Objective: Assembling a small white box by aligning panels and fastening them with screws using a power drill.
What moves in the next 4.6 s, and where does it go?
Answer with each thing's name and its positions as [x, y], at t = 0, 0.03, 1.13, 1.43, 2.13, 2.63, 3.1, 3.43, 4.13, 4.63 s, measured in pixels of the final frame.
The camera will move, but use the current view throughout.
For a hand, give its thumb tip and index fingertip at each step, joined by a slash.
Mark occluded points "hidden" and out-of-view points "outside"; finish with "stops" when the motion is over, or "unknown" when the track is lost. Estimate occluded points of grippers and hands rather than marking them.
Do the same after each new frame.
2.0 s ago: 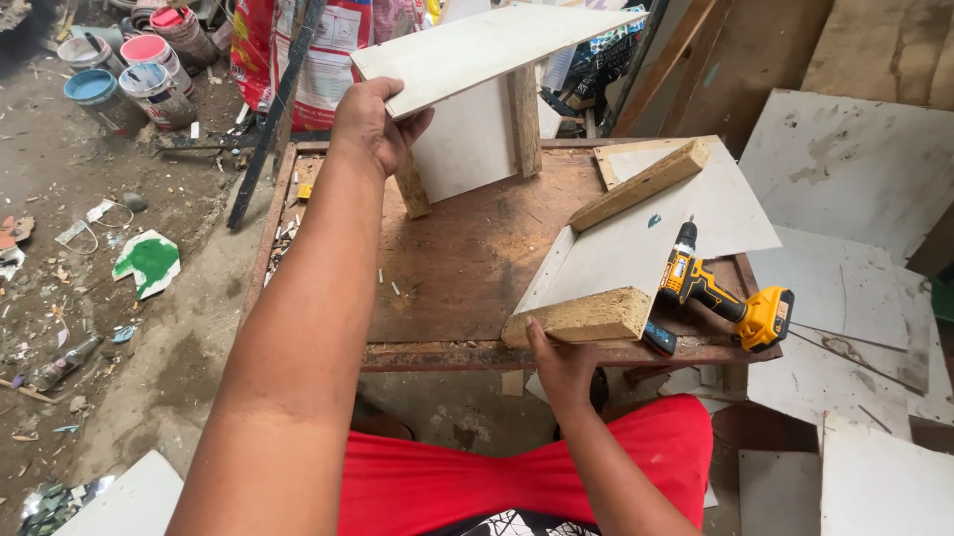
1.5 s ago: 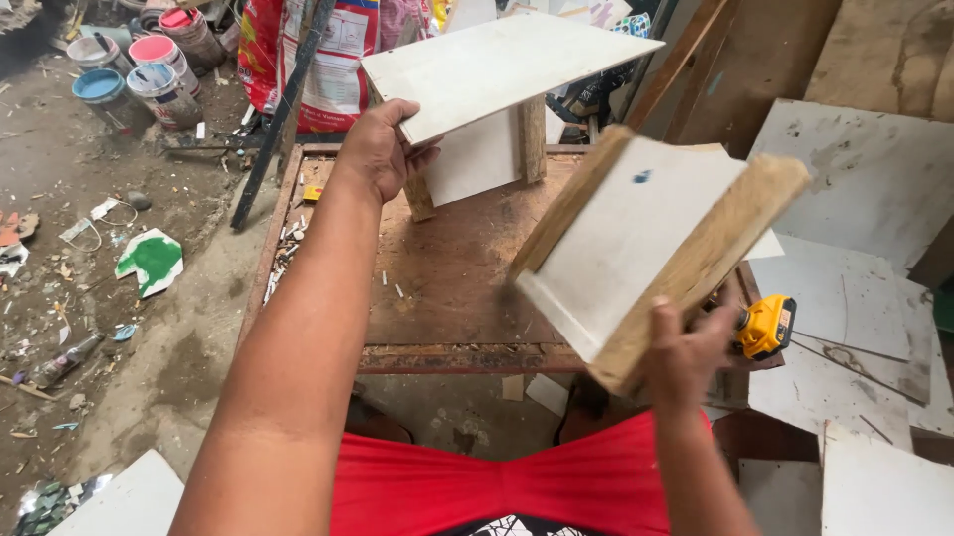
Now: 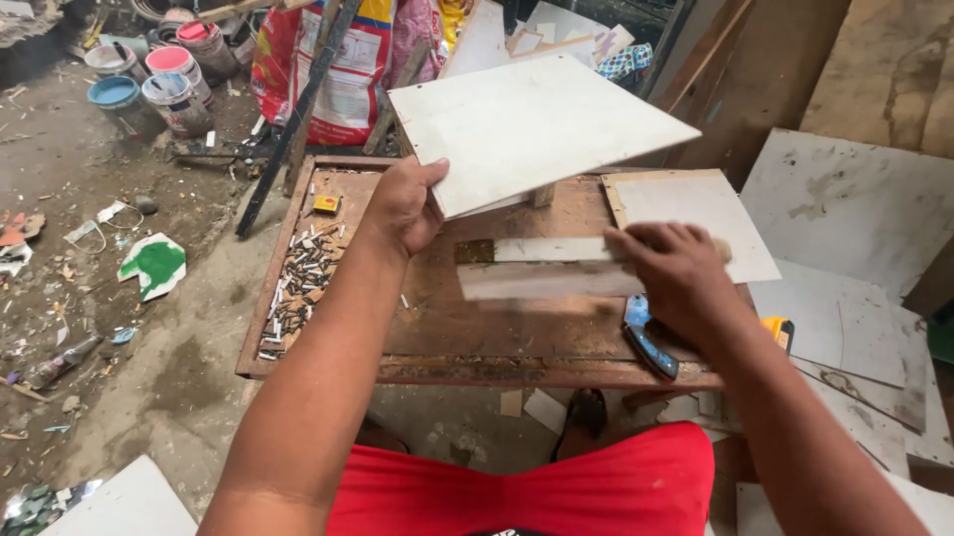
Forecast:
L-shaped white panel assembly: [529, 131] [530, 132] [537, 154] [525, 160] [521, 178] [525, 171] [519, 169] [525, 165] stops
white panel with two wooden battens: [566, 268] [565, 268] [545, 288] [531, 295] [535, 306] [535, 301] [530, 299] [541, 297] stops
left hand: [449, 158]/[449, 147] [448, 161]/[448, 149] [454, 194]/[436, 165] [441, 201]/[425, 167] [432, 226]/[410, 206] [435, 217]/[421, 193] [435, 217]/[422, 193] [440, 219]/[442, 195] [441, 212]/[439, 191] [428, 203]/[418, 194]
right hand: [628, 264]/[608, 240] [627, 254]/[607, 230] [685, 197]/[650, 212] [667, 232]/[641, 247] [667, 243]/[656, 191] [725, 225]/[658, 184] [657, 206]/[636, 171] [662, 218]/[655, 186] [668, 199]/[653, 175] [667, 192]/[654, 173]

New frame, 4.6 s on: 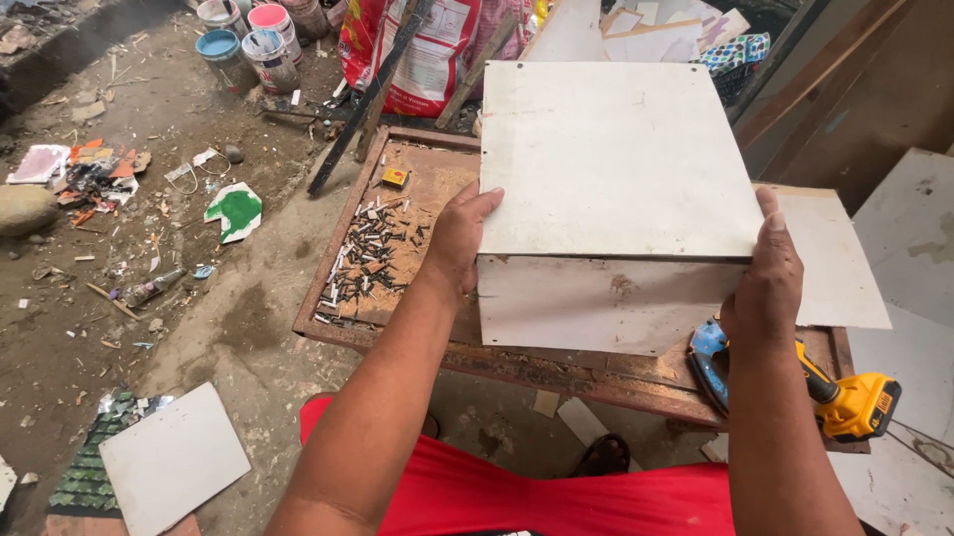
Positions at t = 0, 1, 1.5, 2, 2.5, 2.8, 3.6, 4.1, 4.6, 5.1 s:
L-shaped white panel assembly: [611, 156] [616, 166] [614, 171] [617, 168] [618, 169] [621, 172] [613, 176] stops
left hand: [500, 193]/[490, 180] [512, 231]/[513, 223] [501, 234]/[502, 226] [494, 229]/[498, 220] [501, 228]/[506, 222] [455, 239]/[513, 233] [500, 260]/[505, 236] [522, 267]/[508, 242] [439, 235]/[484, 222] [456, 242]/[476, 291]
right hand: [778, 215]/[761, 189] [787, 253]/[745, 227] [802, 256]/[745, 232] [725, 278]/[728, 243] [708, 282]/[737, 261] [724, 278]/[747, 260] [735, 280]/[762, 265] [758, 273]/[756, 267] [769, 272]/[766, 258] [779, 278]/[769, 260]

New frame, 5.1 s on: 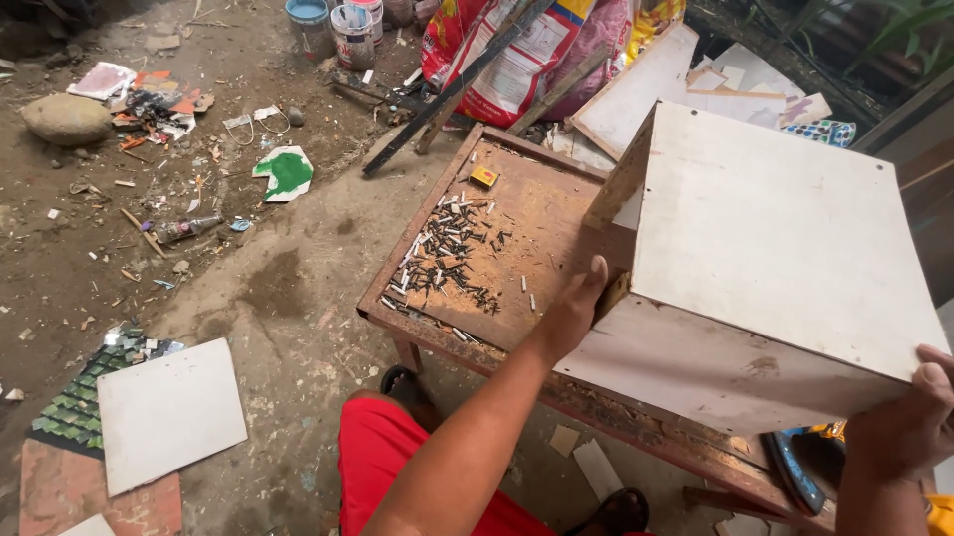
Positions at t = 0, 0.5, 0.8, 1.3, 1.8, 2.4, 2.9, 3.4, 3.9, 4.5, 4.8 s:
L-shaped white panel assembly: [775, 231] [785, 237] [784, 240] [790, 234] [795, 236] [783, 238] [790, 234] [800, 238] [802, 235] [789, 238] [791, 233]
white panel with two wooden battens: [727, 369] [743, 371] [740, 374] [759, 377] [755, 380] [740, 373] [747, 376] [756, 380] [770, 382] [753, 376] [752, 370]
left hand: [602, 261]/[601, 317] [632, 264]/[605, 305] [631, 259]/[646, 261] [677, 276]/[670, 292] [650, 274]/[644, 287] [639, 261]/[633, 282] [643, 267]/[637, 279] [649, 269]/[641, 292] [656, 276]/[649, 292] [631, 275]/[622, 260] [486, 298]/[493, 294]
right hand: [929, 378]/[916, 355] [922, 377]/[919, 365] [912, 376]/[909, 366] [914, 374]/[910, 360] outside/[906, 354] [889, 376]/[902, 348] [881, 373]/[897, 348] [928, 378]/[903, 355] [934, 372]/[913, 360] [950, 385]/[910, 359] [943, 386]/[909, 362]

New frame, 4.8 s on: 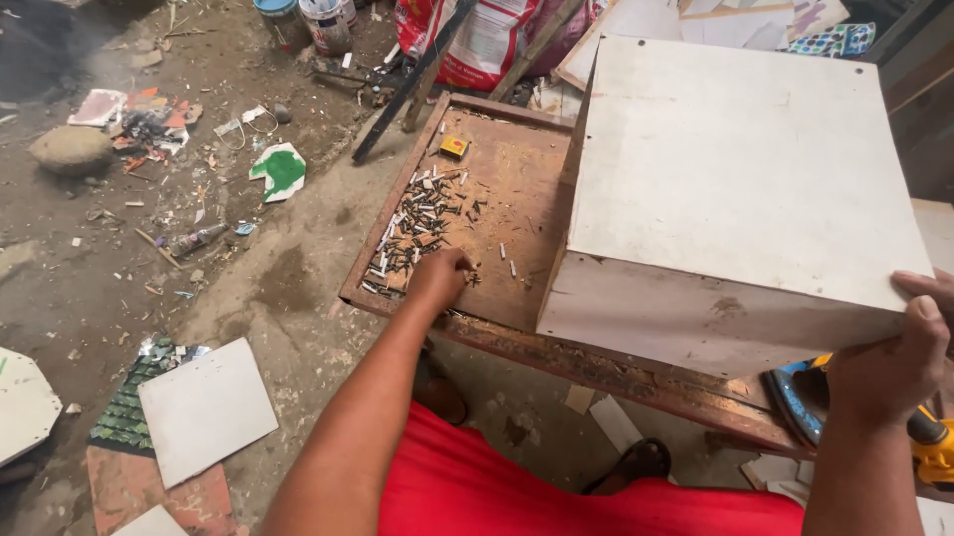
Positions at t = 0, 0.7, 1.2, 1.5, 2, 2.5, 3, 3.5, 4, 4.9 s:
L-shaped white panel assembly: [742, 164] [742, 166] [736, 168] [742, 169] [730, 168] [732, 169] [724, 173] stops
white panel with two wooden battens: [704, 316] [706, 315] [699, 320] [708, 323] [655, 312] [650, 310] [640, 309] stops
yellow and black cordless drill: [927, 435] [927, 435] [927, 435] [927, 435] [927, 435] [927, 435] [927, 435] [896, 387] outside outside
left hand: [462, 272]/[469, 267] [429, 263]/[437, 246] [452, 256]/[457, 262] [512, 185]/[503, 153] [919, 256]/[936, 257] [944, 288]/[949, 278] [926, 295]/[925, 299] [930, 292]/[926, 293] [928, 289]/[924, 290] [914, 305]/outside
right hand: [927, 309]/[892, 287] [925, 307]/[898, 292] [909, 312]/[891, 291] [927, 314]/[950, 261] [909, 306]/[934, 261] [907, 308]/[927, 289] [883, 313]/[904, 294] [866, 397]/[892, 365] outside outside

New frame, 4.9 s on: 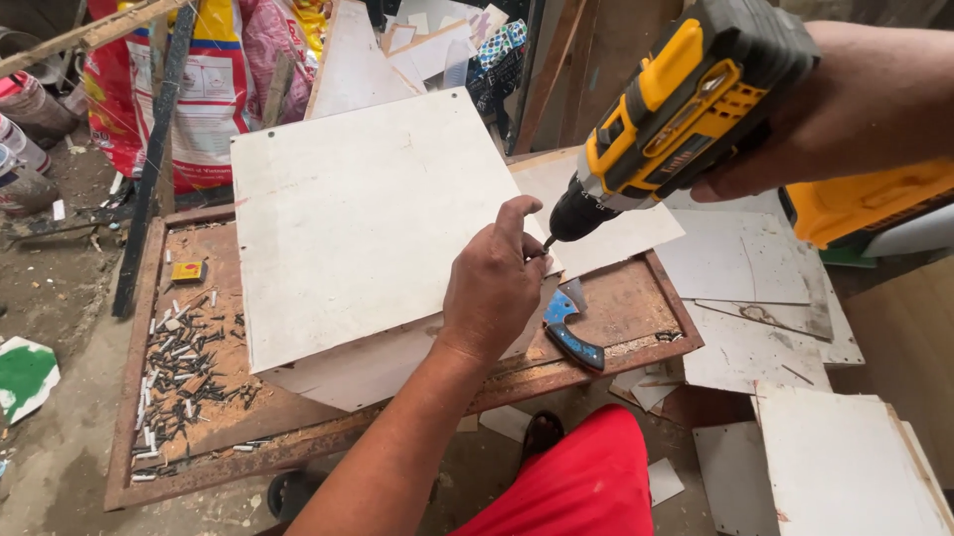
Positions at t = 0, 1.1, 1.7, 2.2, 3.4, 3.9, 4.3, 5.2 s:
yellow and black cordless drill: [715, 127] [675, 117] [657, 119] [666, 124] [650, 131] [651, 136] [653, 139] [654, 152]
left hand: [538, 261]/[537, 210] [540, 266]/[538, 207] [542, 266]/[539, 211] [540, 268]/[539, 213] [532, 265]/[535, 207] [523, 283]/[521, 202] stops
right hand: [711, 196]/[669, 162] [695, 182]/[647, 151] [667, 177]/[631, 163] [676, 185]/[646, 164] [666, 181]/[628, 159] [667, 182]/[633, 159] [667, 186]/[614, 166] [668, 192]/[614, 178]

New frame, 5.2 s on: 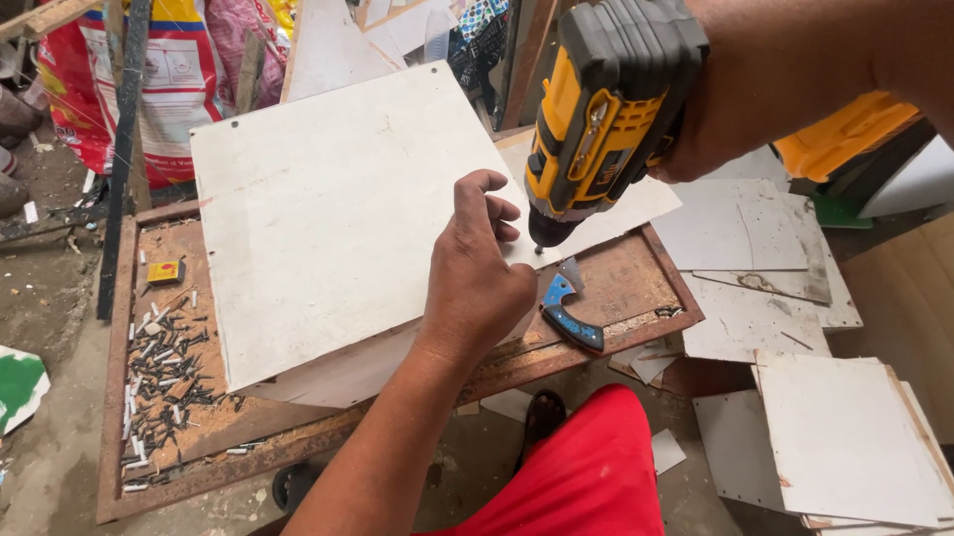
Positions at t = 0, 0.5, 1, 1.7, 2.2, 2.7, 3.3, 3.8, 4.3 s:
L-shaped white panel assembly: [346, 213] [346, 213] [346, 213] [346, 213] [338, 217] [358, 196] stops
white panel with two wooden battens: [349, 374] [349, 374] [349, 374] [349, 374] [432, 333] [471, 309] [471, 309] [467, 307] [511, 281]
yellow and black cordless drill: [648, 119] [641, 113] [705, 121] [598, 301] stops
left hand: [510, 272]/[505, 188] [506, 267]/[502, 191] [508, 271]/[535, 244] [549, 265]/[537, 260] [362, 489]/[362, 478] [203, 408]/[220, 390] [202, 377]/[196, 372] [252, 417]/[234, 337] [283, 383]/[244, 381]
right hand: [665, 163]/[604, 150] [657, 169]/[605, 149] [693, 163]/[697, 117] [605, 204]/[589, 193] [545, 235]/[534, 193] [588, 231]/[573, 200] [602, 329]/[611, 305] unknown

